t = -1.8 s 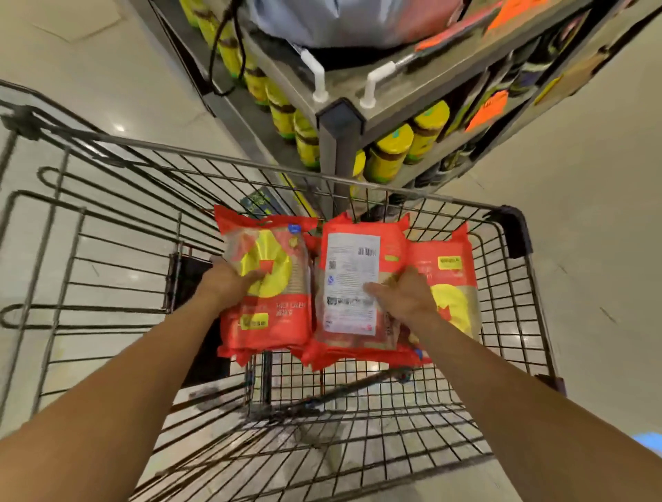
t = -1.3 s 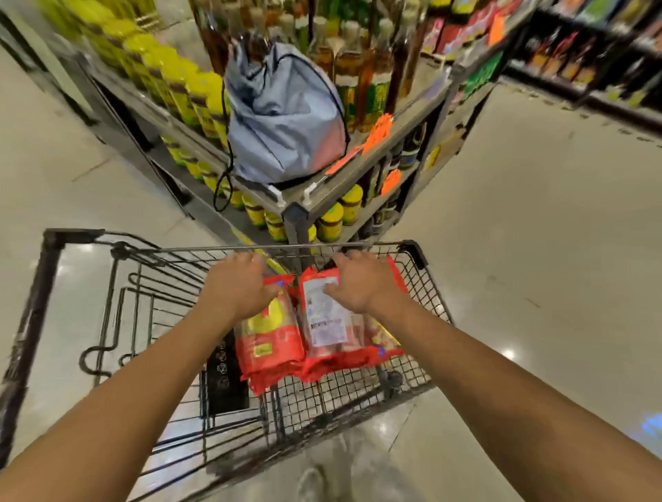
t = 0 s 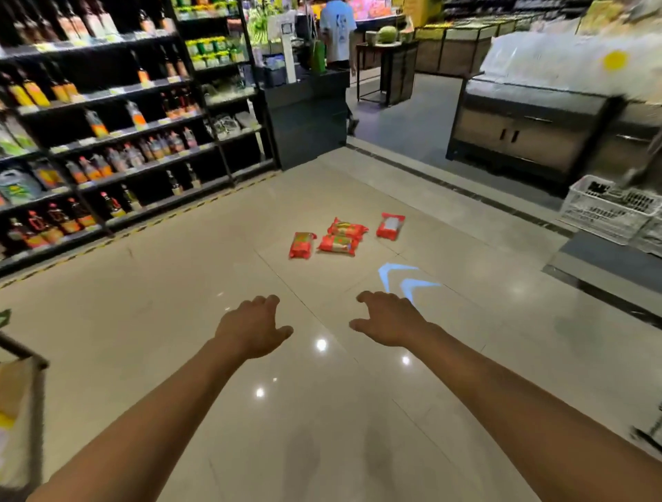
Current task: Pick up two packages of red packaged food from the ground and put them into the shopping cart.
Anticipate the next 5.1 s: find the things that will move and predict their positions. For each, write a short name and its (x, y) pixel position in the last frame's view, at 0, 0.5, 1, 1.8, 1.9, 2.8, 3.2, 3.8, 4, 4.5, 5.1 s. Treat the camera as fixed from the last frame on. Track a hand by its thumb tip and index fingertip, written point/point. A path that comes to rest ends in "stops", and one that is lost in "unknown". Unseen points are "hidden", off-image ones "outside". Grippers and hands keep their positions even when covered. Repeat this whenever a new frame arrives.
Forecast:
red food package with gold leaf design: (302, 245) (302, 245) (302, 245) (302, 245) (302, 245) (304, 244) (289, 207) (250, 142) (239, 141) (204, 190) (253, 388)
red food package with gold leaf design: (338, 245) (338, 245) (338, 245) (338, 245) (338, 245) (337, 249) (323, 208) (285, 140) (271, 138) (217, 174) (200, 319)
left hand: (293, 325)/(276, 296) (293, 228)/(283, 218) (291, 183)/(283, 179) (289, 184)/(282, 185) (291, 194)/(284, 194) (306, 244)/(302, 245) (291, 206)/(287, 208) (254, 140)/(245, 144) (242, 142)/(233, 143) (211, 193)/(201, 199) (263, 376)/(260, 416)
right hand: (350, 321)/(360, 297) (336, 220)/(345, 212) (329, 180)/(336, 178) (318, 183)/(324, 184) (320, 192)/(325, 193) (329, 243)/(337, 244) (320, 200)/(321, 200) (280, 129)/(282, 130) (262, 127)/(264, 129) (202, 165)/(198, 170) (170, 318)/(149, 332)

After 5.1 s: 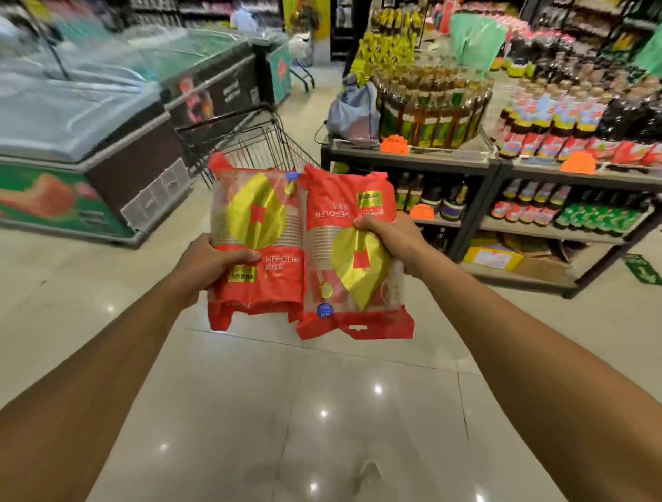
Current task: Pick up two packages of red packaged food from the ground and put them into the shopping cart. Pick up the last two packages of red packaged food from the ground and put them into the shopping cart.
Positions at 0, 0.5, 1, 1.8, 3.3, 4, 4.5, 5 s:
red food package with gold leaf design: (259, 243) (212, 173) (230, 145) (280, 161) (272, 182) stops
red food package with gold leaf design: (354, 254) (281, 190) (281, 163) (313, 194) (319, 215) stops
left hand: (262, 254)/(246, 242) (214, 182)/(201, 176) (229, 148)/(224, 145) (276, 161)/(278, 164) (281, 145)/(289, 141) (319, 243)/(356, 241) (395, 475)/outside outside
right hand: (350, 222)/(359, 218) (280, 167)/(287, 168) (285, 147)/(289, 147) (321, 181)/(327, 191) (287, 155)/(306, 155) (301, 261)/(328, 289) outside outside

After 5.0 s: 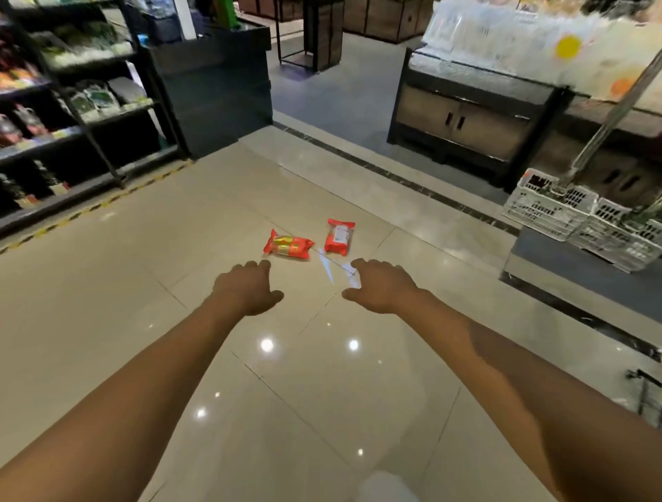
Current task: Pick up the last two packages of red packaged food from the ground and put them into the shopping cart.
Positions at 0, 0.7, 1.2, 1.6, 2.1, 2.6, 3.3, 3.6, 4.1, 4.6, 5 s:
red food package with gold leaf design: (289, 245) (289, 245) (289, 245) (288, 246) (286, 257) (264, 216) (195, 234) (206, 349) outside hidden hidden
red food package with white label: (339, 237) (339, 237) (339, 237) (341, 237) (343, 246) (312, 199) (219, 191) (186, 268) outside outside hidden
left hand: (282, 291)/(265, 265) (296, 171)/(284, 165) (293, 185)/(282, 187) (297, 231)/(284, 239) (293, 239)/(288, 248) (266, 190)/(263, 192) (219, 184)/(197, 200) (231, 286)/(215, 310) outside unknown
right hand: (343, 290)/(356, 268) (339, 167)/(344, 164) (325, 181)/(335, 183) (335, 227)/(342, 225) (333, 236)/(343, 239) (310, 179)/(315, 177) (246, 156)/(237, 150) (226, 222)/(201, 214) outside unknown

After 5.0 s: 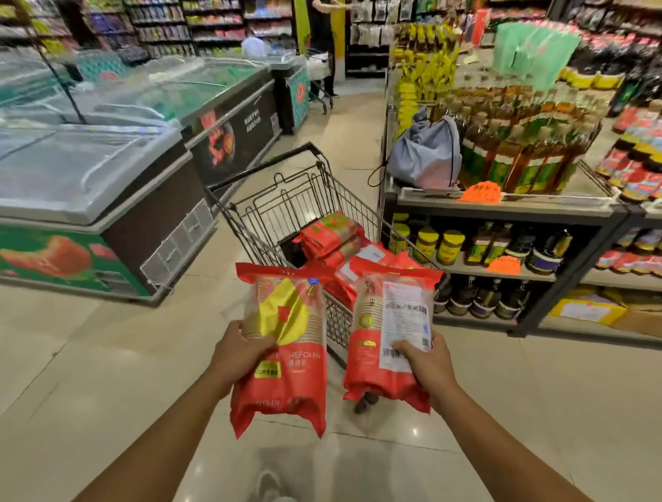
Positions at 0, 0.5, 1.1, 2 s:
red food package with gold leaf design: (282, 347) (310, 249) (359, 244) (355, 240)
red food package with white label: (391, 333) (379, 281) (397, 270) (397, 263)
left hand: (281, 341)/(257, 327) (307, 247)/(300, 242) (355, 244)/(352, 238) (360, 238)/(362, 232)
right hand: (390, 344)/(413, 333) (375, 286)/(396, 285) (390, 275)/(405, 271) (399, 266)/(411, 273)

